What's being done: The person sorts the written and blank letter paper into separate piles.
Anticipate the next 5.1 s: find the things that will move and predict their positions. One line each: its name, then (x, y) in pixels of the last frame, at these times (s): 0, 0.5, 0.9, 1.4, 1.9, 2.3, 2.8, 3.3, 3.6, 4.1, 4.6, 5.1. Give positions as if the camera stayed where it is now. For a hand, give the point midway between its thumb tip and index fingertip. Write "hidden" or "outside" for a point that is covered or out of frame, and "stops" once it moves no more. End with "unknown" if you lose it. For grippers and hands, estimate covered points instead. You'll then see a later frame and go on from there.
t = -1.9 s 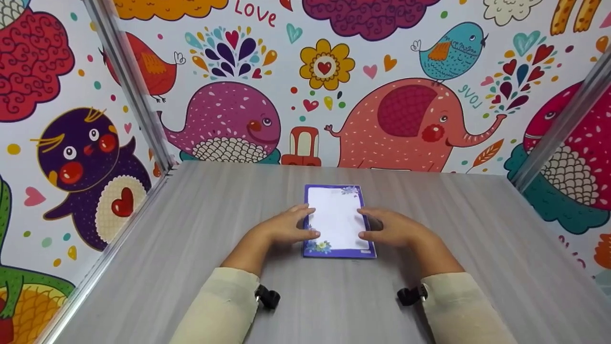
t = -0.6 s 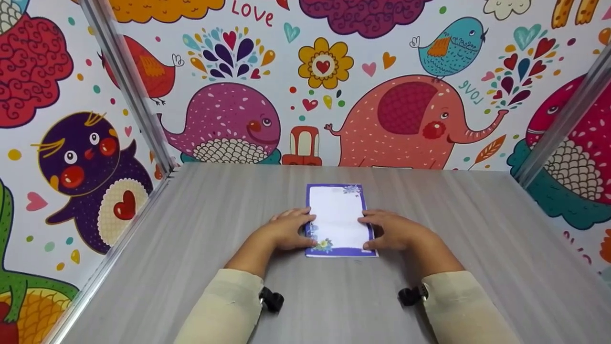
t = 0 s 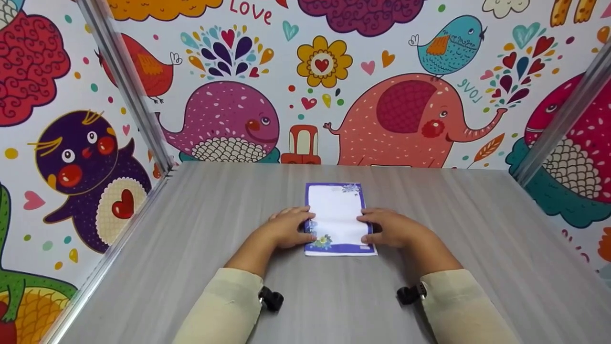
purple-bordered letter paper: (339, 219) (338, 219) (339, 219) (339, 218) (337, 219) (337, 213) (337, 210) (337, 209) (338, 208) (348, 203) (384, 204) (411, 213)
left hand: (316, 230) (315, 229) (315, 229) (315, 230) (309, 218) (307, 214) (306, 211) (305, 210) (305, 209) (316, 205) (350, 208) (379, 215)
right hand: (358, 234) (359, 232) (359, 232) (358, 233) (361, 220) (365, 216) (367, 213) (368, 211) (368, 211) (381, 207) (414, 207) (439, 215)

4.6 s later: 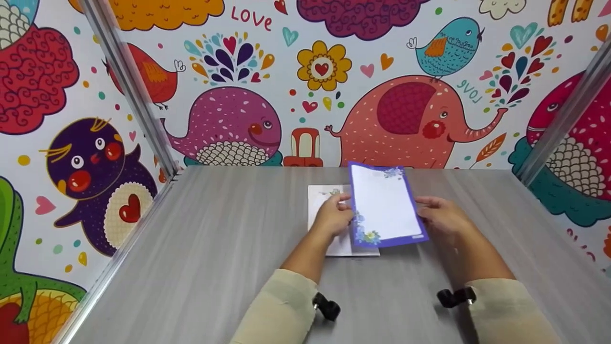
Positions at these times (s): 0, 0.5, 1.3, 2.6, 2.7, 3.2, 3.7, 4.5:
purple-bordered letter paper: (386, 204) (413, 214) (418, 221) stops
left hand: (352, 210) (381, 216) (386, 224) (313, 198) (309, 199) (322, 217) (325, 233) (322, 236)
right hand: (416, 208) (441, 215) (451, 223) (383, 200) (376, 200) (364, 216) (359, 235) (360, 239)

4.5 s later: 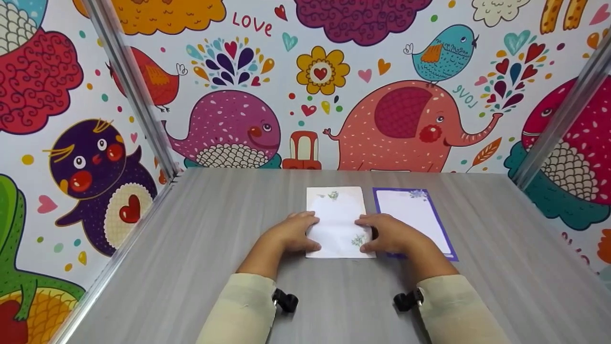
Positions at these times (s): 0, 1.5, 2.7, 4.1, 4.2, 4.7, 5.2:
blank white floral letter paper: (339, 222) (338, 221) (339, 222) (405, 226) (410, 229) (414, 224) (414, 224)
left hand: (320, 238) (312, 221) (308, 221) (372, 222) (376, 223) (388, 227) (391, 228)
right hand: (357, 240) (364, 220) (367, 222) (433, 224) (437, 226) (443, 221) unknown

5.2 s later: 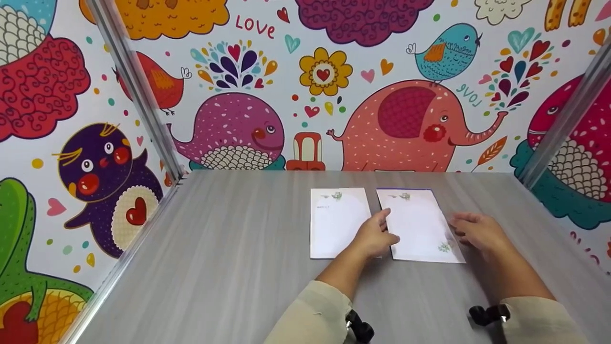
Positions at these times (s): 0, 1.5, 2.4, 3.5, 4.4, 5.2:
left hand: (395, 228) (335, 205) (329, 227) (327, 240) (321, 229) (309, 217)

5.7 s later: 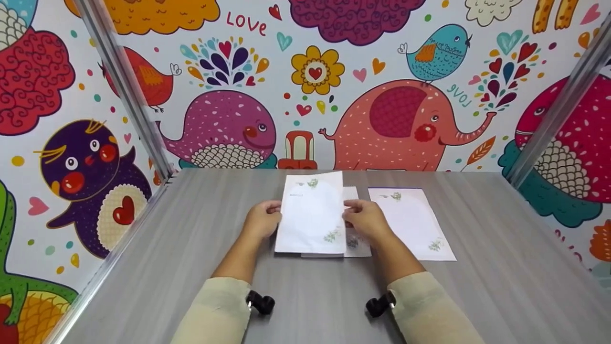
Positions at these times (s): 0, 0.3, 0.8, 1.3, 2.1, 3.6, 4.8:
written white floral letter paper: (311, 213) (292, 213) (265, 216) (260, 221) stops
written white floral letter paper: (349, 222) (349, 222) (349, 222) (349, 222) (349, 222) (349, 222) (333, 222)
left hand: (279, 212) (260, 212) (235, 215) (228, 219) (225, 218) (310, 211) (318, 239)
right hand: (343, 212) (323, 214) (296, 220) (289, 223) (289, 220) (367, 210) (355, 241)

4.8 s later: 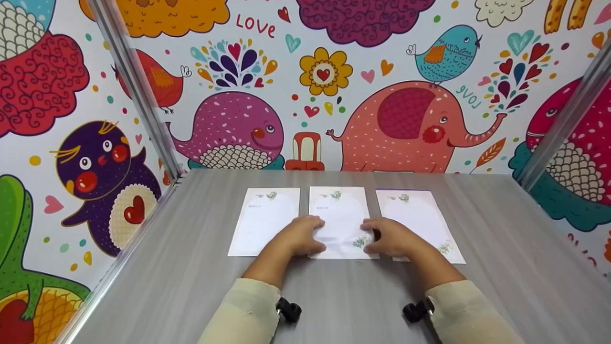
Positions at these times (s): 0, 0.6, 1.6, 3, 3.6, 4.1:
written white floral letter paper: (342, 223) (340, 223) (341, 217) (320, 209) (283, 214) (269, 218)
left hand: (325, 240) (322, 239) (312, 220) (288, 213) (252, 217) (239, 218)
right hand: (362, 242) (364, 245) (370, 222) (349, 217) (311, 222) (298, 225)

